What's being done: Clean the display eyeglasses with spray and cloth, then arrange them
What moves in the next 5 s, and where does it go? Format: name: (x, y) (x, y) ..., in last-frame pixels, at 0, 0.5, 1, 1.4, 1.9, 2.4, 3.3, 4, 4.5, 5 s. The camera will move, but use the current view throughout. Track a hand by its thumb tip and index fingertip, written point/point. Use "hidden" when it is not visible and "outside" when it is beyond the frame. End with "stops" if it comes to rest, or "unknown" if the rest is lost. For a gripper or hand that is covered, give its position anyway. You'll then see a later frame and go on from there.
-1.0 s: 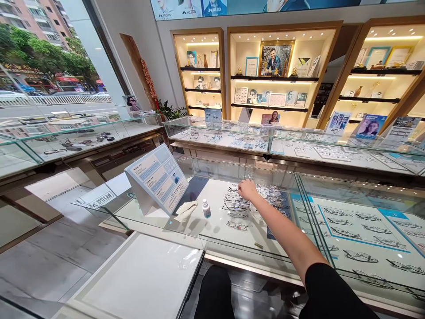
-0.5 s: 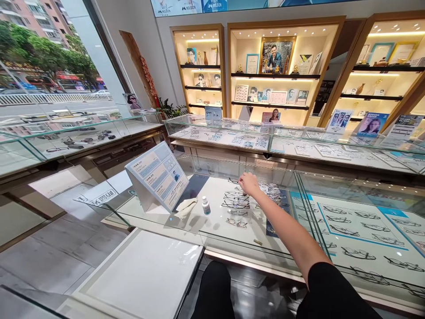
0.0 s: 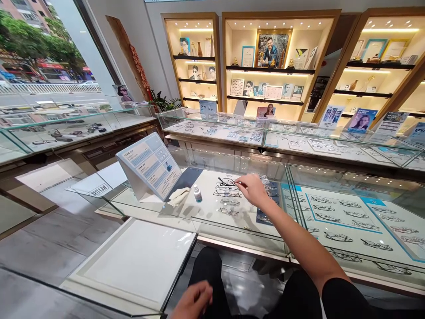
black-framed eyeglasses: (228, 184) (260, 210) (266, 213) (266, 214) (274, 213) (273, 214) (267, 218) (276, 205) (286, 218) (283, 217)
small white spray bottle: (197, 193) (197, 193) (197, 193) (197, 193) (197, 193) (197, 193) (197, 193) (197, 193) (197, 192) (231, 200)
left hand: (216, 274)/(210, 294) (259, 213)/(255, 219) (269, 212)/(264, 214) (268, 215)/(262, 216) (249, 203)/(243, 206) (251, 210)/(254, 205) (263, 219)/(266, 217) (250, 216)/(252, 213) (204, 195)/(200, 189) (229, 187)/(235, 202)
right hand: (237, 183)/(235, 185) (267, 215)/(258, 215) (279, 214)/(271, 212) (269, 214)/(268, 217) (275, 214)/(276, 216) (276, 213)/(276, 215) (272, 213)/(271, 214) (282, 210)/(282, 210) (290, 219)/(290, 219) (285, 218)/(285, 220)

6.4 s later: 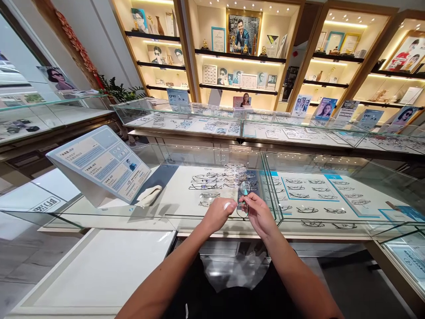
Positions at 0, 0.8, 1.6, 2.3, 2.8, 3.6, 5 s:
black-framed eyeglasses: (244, 199) (250, 200) (257, 202) (259, 204) (249, 205) (241, 207) (236, 212)
small white spray bottle: (228, 206) (180, 184) (172, 186) stops
cream cleaning cloth: (149, 196) (149, 196) (149, 196) (133, 200) hidden (228, 200) (226, 203)
left hand: (237, 201)/(226, 213) (187, 188)/(184, 184) (164, 197)/(162, 187) (148, 195)/(150, 195) (173, 194)/(166, 204) (227, 194)/(230, 189) (234, 193)/(234, 204)
right hand: (246, 198)/(247, 202) (252, 198)/(254, 202) (259, 201)/(259, 202) (261, 203)/(261, 205) (250, 205)/(252, 207) (243, 204)/(244, 208) (236, 208)/(233, 212)

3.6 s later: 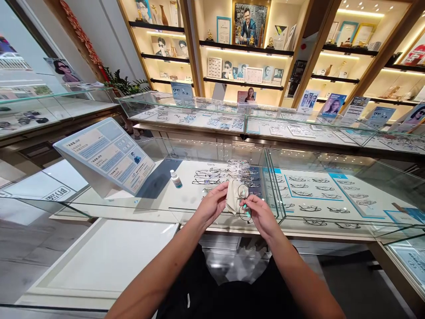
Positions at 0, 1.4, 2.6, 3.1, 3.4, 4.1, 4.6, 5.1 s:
cream cleaning cloth: (234, 196) (231, 200) (231, 205) (240, 213) (238, 216) (237, 214) (239, 216) (239, 221)
left hand: (231, 189)/(233, 185) (238, 189)/(237, 200) (231, 197)/(235, 197) (241, 201)/(237, 206) (247, 206)/(243, 207) (242, 203)/(246, 198) (244, 208)/(246, 205) (244, 212)/(247, 207)
right hand: (246, 200)/(247, 204) (239, 204)/(236, 208) (252, 191)/(252, 194) (248, 193)/(247, 196) (247, 194)/(246, 196) (241, 198)/(239, 196) (244, 197)/(241, 199) (245, 200)/(244, 204)

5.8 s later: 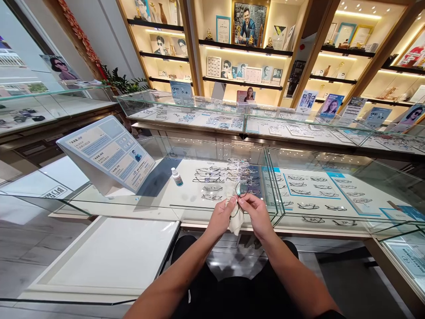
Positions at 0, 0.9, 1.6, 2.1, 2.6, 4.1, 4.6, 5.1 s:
black-framed eyeglasses: (238, 198) (236, 212) (245, 203) (272, 197) (274, 192) (256, 127) stops
cream cleaning cloth: (235, 221) (244, 203) (238, 195) (198, 197) hidden (152, 189) stops
left hand: (237, 198)/(241, 204) (238, 191)/(241, 197) (231, 183)/(237, 190) (198, 188)/(195, 199) unknown
right hand: (239, 200)/(239, 203) (235, 212)/(231, 206) (247, 199)/(244, 204) (275, 193)/(274, 198) (271, 186)/(271, 191) (277, 144)/(290, 125) (278, 143)/(287, 127) (271, 141)/(285, 128)

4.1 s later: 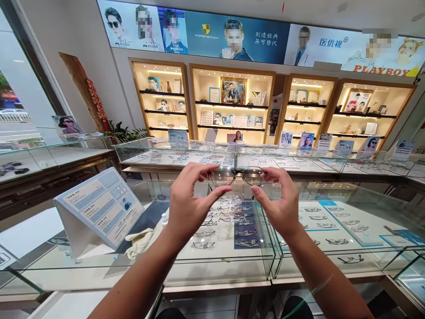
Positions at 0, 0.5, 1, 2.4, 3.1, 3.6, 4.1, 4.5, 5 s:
black-framed eyeglasses: (237, 176) (238, 177) (237, 175) (237, 175) (233, 214) (232, 226) (230, 238) (231, 241) (225, 227)
left hand: (232, 186)/(219, 167) (237, 187)/(222, 168) (227, 180)/(214, 166) (228, 182)/(212, 168) (225, 221)/(215, 209) (224, 233)/(220, 217) (224, 245)/(223, 226) (224, 244)/(221, 223) (229, 236)/(229, 237)
right hand: (254, 186)/(262, 172) (256, 185)/(261, 172) (250, 185)/(259, 174) (249, 186)/(258, 170) (254, 216)/(246, 214) (245, 227)/(242, 224) (237, 235)/(235, 243) (234, 236)/(233, 241) (233, 235)/(227, 234)

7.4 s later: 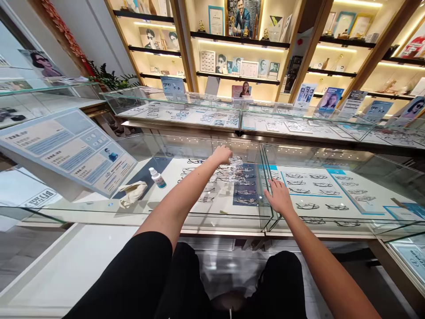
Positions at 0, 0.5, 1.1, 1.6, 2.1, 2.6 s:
thin metal-framed eyeglasses: hidden (232, 161) (237, 157) (221, 164) (127, 258) hidden
left hand: (230, 164)/(231, 159) (232, 165)/(232, 159) (233, 162)/(234, 157) (213, 171)/(210, 167) (119, 268)/(121, 256) unknown

